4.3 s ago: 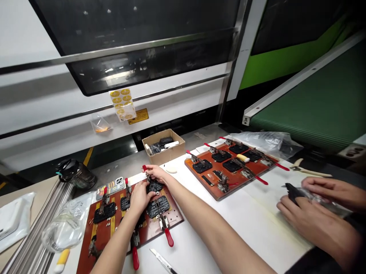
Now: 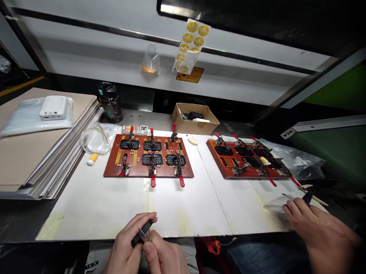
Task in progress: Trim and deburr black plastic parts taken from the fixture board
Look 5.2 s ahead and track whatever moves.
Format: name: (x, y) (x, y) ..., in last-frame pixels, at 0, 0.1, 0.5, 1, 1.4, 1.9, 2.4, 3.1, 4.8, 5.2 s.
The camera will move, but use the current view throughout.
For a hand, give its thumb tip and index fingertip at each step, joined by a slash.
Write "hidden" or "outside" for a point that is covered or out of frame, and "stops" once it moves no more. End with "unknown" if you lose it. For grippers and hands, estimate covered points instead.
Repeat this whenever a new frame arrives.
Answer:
black plastic cover: (142, 232) (142, 232) (141, 239) (142, 224) (155, 234) (158, 220) (154, 220) (151, 216) (163, 216) (159, 217)
utility knife: hidden hidden (175, 216) (164, 224) (165, 225) (150, 228) (159, 220) (174, 207) (177, 211) (174, 210)
left hand: (147, 231)/(155, 215) (147, 232)/(156, 217) (152, 231)/(157, 220) (138, 212)/(141, 204) (163, 233)/(166, 229) (163, 222)/(169, 210) (158, 222)/(165, 210) (156, 214)/(160, 206) (170, 217)/(166, 208) (167, 216)/(169, 206)

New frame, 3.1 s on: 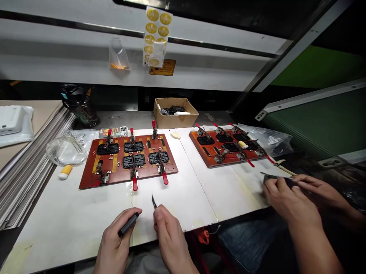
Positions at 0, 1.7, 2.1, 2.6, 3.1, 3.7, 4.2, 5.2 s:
black plastic cover: (128, 225) (143, 224) (134, 225) (139, 218) (133, 226) (134, 215) (117, 216) (101, 213)
utility knife: (156, 208) (156, 212) (153, 212) (159, 213) (155, 216) (154, 211) (154, 211) (165, 208)
yellow tool with white tip: (65, 171) (65, 171) (65, 171) (65, 171) (65, 171) (65, 171) (65, 171) (141, 230)
left hand: (132, 221)/(139, 211) (145, 222)/(145, 212) (143, 221)/(147, 209) (125, 221)/(131, 200) (127, 226)/(131, 221) (127, 215)/(130, 210) (118, 211)/(118, 200) unknown
right hand: (155, 210)/(155, 227) (148, 213)/(148, 213) (147, 204)/(145, 210) (148, 215)/(150, 212) (146, 207)/(140, 217) (145, 215)/(147, 208) (145, 213)/(146, 212) (126, 229)/(128, 227)

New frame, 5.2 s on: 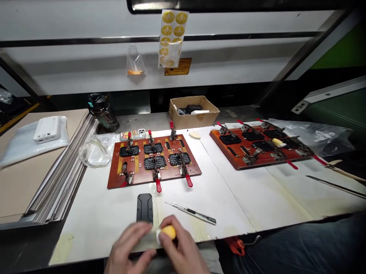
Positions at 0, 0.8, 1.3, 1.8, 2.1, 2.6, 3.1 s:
yellow tool with white tip: (166, 234) (148, 216) (154, 235) (154, 209) (153, 217) (156, 227) (148, 241)
right hand: (159, 232)/(159, 231) (150, 219)/(145, 213) (150, 234)/(145, 225) (151, 214)/(148, 207) (149, 222)/(147, 219) (149, 226)/(147, 221) (148, 239)/(142, 229)

